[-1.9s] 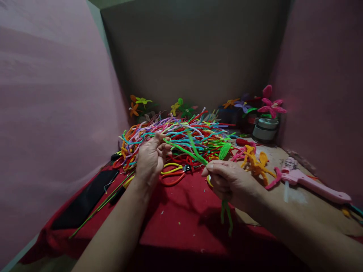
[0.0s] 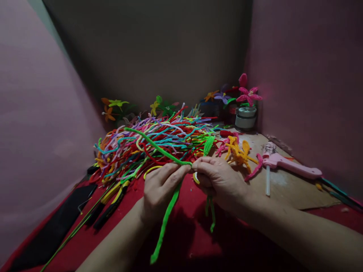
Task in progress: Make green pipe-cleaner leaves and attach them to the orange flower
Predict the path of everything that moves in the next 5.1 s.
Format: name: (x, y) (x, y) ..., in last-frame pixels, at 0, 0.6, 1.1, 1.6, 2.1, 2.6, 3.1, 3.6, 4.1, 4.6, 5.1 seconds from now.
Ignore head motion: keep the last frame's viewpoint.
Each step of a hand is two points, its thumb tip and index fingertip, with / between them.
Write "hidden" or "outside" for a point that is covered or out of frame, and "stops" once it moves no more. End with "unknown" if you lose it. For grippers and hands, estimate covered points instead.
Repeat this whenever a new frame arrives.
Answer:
green pipe-cleaner leaf: (191, 165) (190, 168) (188, 175) (187, 173) (193, 162) (194, 165) (196, 154) (195, 159) (189, 155) (185, 162) (190, 169)
left hand: (181, 179)/(191, 166) (179, 181)/(192, 170) (180, 183)/(190, 176) (187, 175)/(188, 181) (193, 161)/(188, 170) (191, 169)/(198, 168) (202, 160)/(191, 170) (194, 157)/(189, 165) (187, 151)/(181, 159) (186, 158)/(180, 164) (188, 162)/(181, 170)
right hand: (193, 167)/(199, 172) (192, 173)/(197, 176) (190, 176)/(194, 177) (192, 174)/(192, 180) (201, 164)/(196, 169) (198, 164)/(202, 169) (207, 166)/(201, 170) (199, 169)/(197, 172) (198, 166)/(198, 172) (187, 165)/(189, 172) (191, 160)/(190, 163)

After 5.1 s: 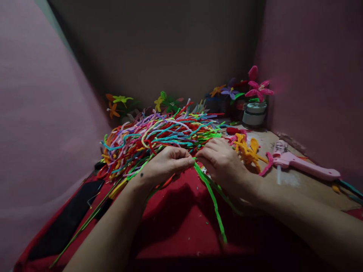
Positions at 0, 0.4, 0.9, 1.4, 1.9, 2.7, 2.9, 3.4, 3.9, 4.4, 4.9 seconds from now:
left hand: (196, 160)/(188, 168) (195, 157)/(190, 164) (195, 157)/(195, 161) (197, 155)/(198, 158) (194, 154)/(195, 161) (192, 150)/(189, 155) (197, 151)/(193, 162) (196, 151)/(188, 163) (205, 158)/(201, 167) (201, 154)/(194, 168) (202, 157)/(194, 168)
right hand: (199, 158)/(197, 161) (201, 161)/(199, 169) (198, 163)/(203, 175) (199, 162)/(201, 169) (198, 167)/(197, 173) (198, 172)/(198, 179) (200, 171)/(200, 176) (198, 177)/(197, 182) (200, 174)/(199, 178) (199, 175)/(201, 182) (200, 174)/(198, 180)

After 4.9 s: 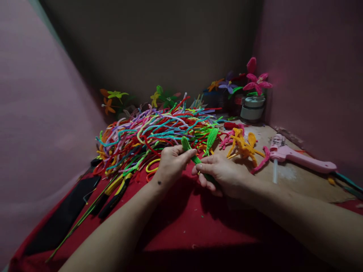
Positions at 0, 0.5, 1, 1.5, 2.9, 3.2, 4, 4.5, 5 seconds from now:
green pipe-cleaner leaf: (196, 159) (195, 159) (196, 157) (196, 153) (188, 154) (187, 153) (196, 164) (200, 171) (203, 161)
left hand: (197, 151)/(189, 162) (187, 143)/(180, 152) (194, 149)/(187, 159) (200, 157)/(198, 162) (193, 150)/(189, 161) (193, 148)/(188, 157) (196, 163)/(201, 165) (198, 172)/(198, 180) (195, 165)/(197, 169)
right hand: (195, 169)/(193, 174) (195, 169)/(193, 174) (196, 168)/(192, 172) (197, 165)/(196, 170) (190, 166)/(191, 172) (192, 166)/(192, 174) (197, 174)/(197, 181) (205, 181)/(205, 186) (207, 147)/(207, 157)

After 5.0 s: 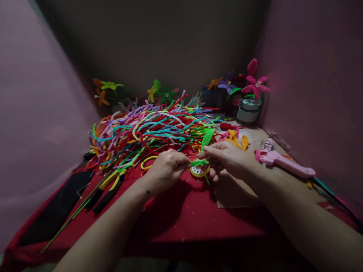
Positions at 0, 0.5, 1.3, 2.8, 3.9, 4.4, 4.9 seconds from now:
green pipe-cleaner leaf: (197, 162) (195, 156) (196, 162) (194, 157) (193, 152) (193, 157) (195, 162)
left hand: (189, 166)/(191, 169) (190, 160)/(192, 163) (187, 165)/(188, 171) (191, 161)/(192, 167) (192, 159)/(193, 164) (193, 160)/(194, 164) (190, 166)/(193, 171)
right hand: (201, 150)/(201, 159) (198, 158)/(199, 159) (204, 165)/(201, 165) (203, 157)/(200, 156) (195, 157)/(197, 160) (195, 165)/(193, 164) (198, 163)/(198, 167)

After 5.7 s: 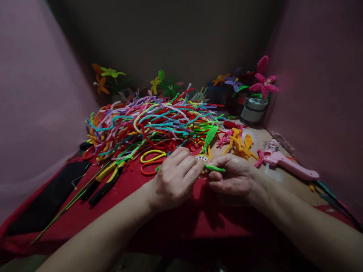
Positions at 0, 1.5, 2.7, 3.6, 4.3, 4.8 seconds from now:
green pipe-cleaner leaf: (208, 167) (195, 145) (193, 149) (207, 146) (205, 145) (218, 131)
yellow and white wheel: (202, 160) (202, 160) (202, 160) (202, 160) (199, 163) (208, 166)
left hand: (198, 173)/(207, 167) (187, 146)/(186, 141) (205, 158)/(204, 159) (185, 136)/(187, 136) (203, 171)/(200, 151) (213, 173)/(210, 157)
right hand: (209, 169)/(211, 164) (208, 153)/(211, 161) (203, 167)/(209, 177) (212, 160)/(217, 171) (212, 160)/(212, 166) (220, 148)/(219, 147)

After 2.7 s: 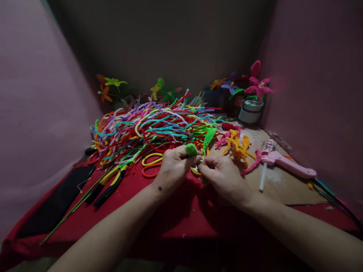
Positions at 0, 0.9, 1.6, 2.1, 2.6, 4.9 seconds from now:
green pipe-cleaner leaf: (192, 151) (205, 147) (204, 147) (216, 133) (218, 139) (216, 140)
yellow and white wheel: (197, 168) (197, 168) (199, 165) (207, 167) stops
bunch of multicolored pipe cleaners: (153, 128) (153, 128) (153, 128) (153, 128) (153, 128) (156, 119)
left hand: (202, 158)/(202, 159) (183, 138)/(185, 139) (202, 172)/(199, 152) (212, 174)/(209, 158) (210, 181)/(208, 159) (155, 117)/(152, 116)
right hand: (201, 167)/(207, 177) (209, 161)/(215, 171) (210, 160)/(210, 167) (217, 149)/(217, 148) (220, 152)/(216, 147) (182, 197)/(180, 198)

